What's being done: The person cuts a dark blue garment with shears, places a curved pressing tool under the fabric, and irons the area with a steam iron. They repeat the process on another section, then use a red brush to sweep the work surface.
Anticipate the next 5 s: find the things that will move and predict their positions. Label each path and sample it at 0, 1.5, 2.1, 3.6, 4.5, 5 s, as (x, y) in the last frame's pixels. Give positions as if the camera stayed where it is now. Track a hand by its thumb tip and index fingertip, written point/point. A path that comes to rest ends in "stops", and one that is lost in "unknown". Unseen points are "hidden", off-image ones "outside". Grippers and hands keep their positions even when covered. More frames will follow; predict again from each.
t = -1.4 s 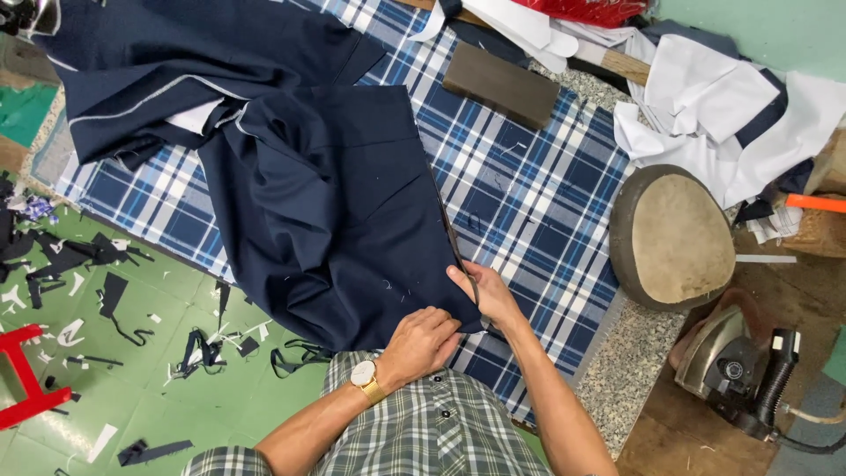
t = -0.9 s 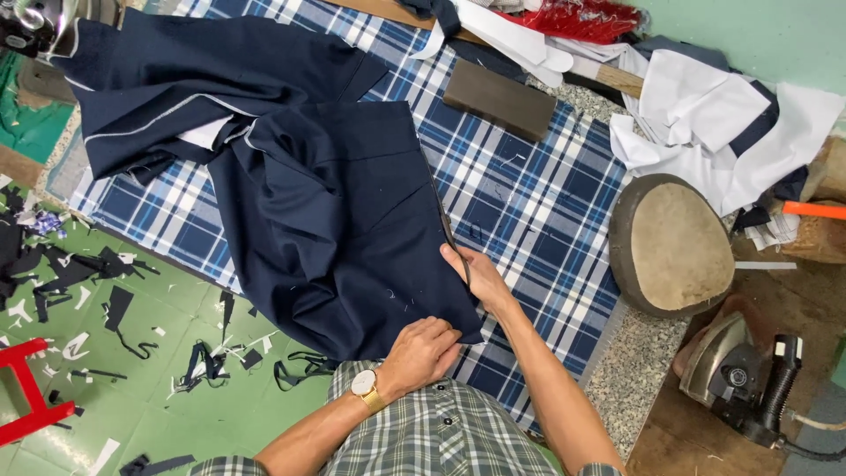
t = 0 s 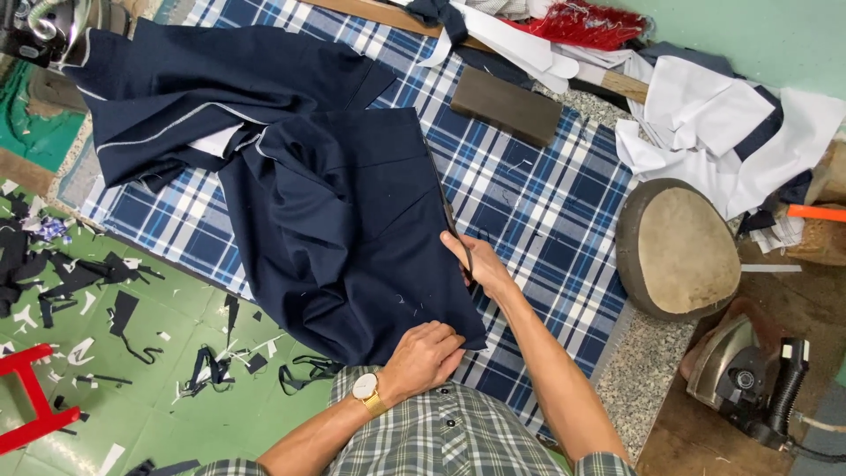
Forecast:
dark blue garment: (288, 188) (285, 183) (282, 186) (276, 182) (280, 175) (273, 160)
large metal shears: (453, 231) (443, 208) (438, 196) (425, 169) (592, 205) (596, 201)
left hand: (463, 350)/(463, 342) (448, 351)/(448, 346) (442, 355)/(442, 352) (439, 357)/(438, 354) (398, 293)/(404, 284) (331, 271)/(337, 258)
right hand: (440, 232)/(451, 257) (432, 216)/(444, 220) (426, 199)/(434, 225) (409, 179)/(417, 184) (571, 244)/(593, 239) (579, 239)/(600, 229)

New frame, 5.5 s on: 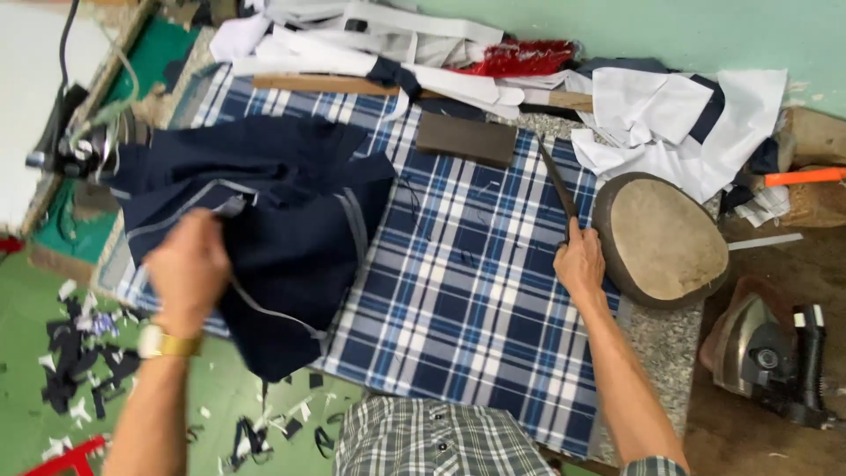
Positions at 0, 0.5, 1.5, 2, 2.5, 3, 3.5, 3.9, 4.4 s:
dark blue garment: (264, 225) (232, 178) stops
red hand brush: (518, 58) (518, 58) (502, 240) (518, 280) (515, 296) (421, 228) (300, 157) (450, 284) (494, 409)
left hand: (213, 225)/(214, 221) (405, 65)/(398, 52) (449, 225)/(454, 227) (448, 253)/(463, 245) (438, 274)/(460, 262) (360, 261)/(376, 241) (270, 206)/(279, 181) (390, 286)/(406, 275) (434, 366)/(467, 377)
right hand: (567, 246)/(574, 220) (438, 243)/(441, 229) (517, 235)/(513, 214) (512, 271)/(528, 252) (497, 299)/(515, 269) (528, 345)/(527, 326) (544, 371)/(541, 355) (563, 376)/(561, 362) outside/(670, 473)

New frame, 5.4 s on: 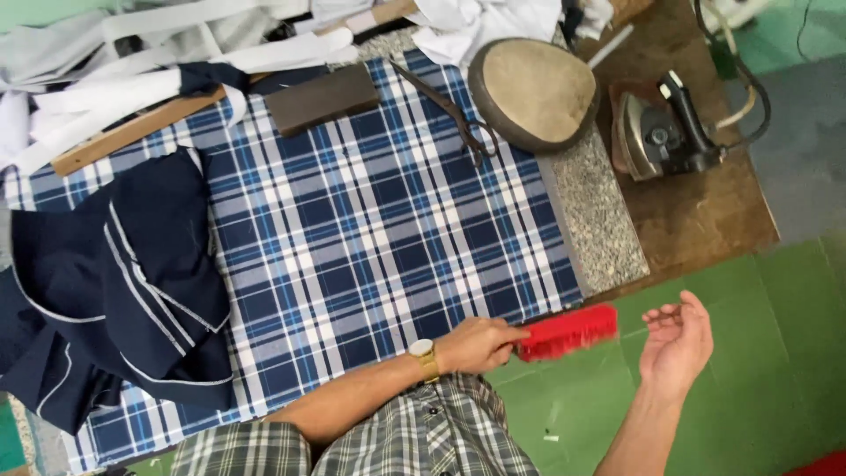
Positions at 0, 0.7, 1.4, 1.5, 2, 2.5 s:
red hand brush: (562, 333) (302, 6) stops
left hand: (506, 339)/(533, 336) (332, 179)/(324, 163) (419, 252)/(417, 240) (430, 257)/(427, 247) (391, 266)/(389, 258) (232, 297)/(216, 289)
right hand: (684, 308)/(682, 295) (535, 270)/(529, 260) (622, 209)/(631, 192) (659, 188)/(680, 166) (632, 164)/(654, 133) (474, 150)/(462, 129)

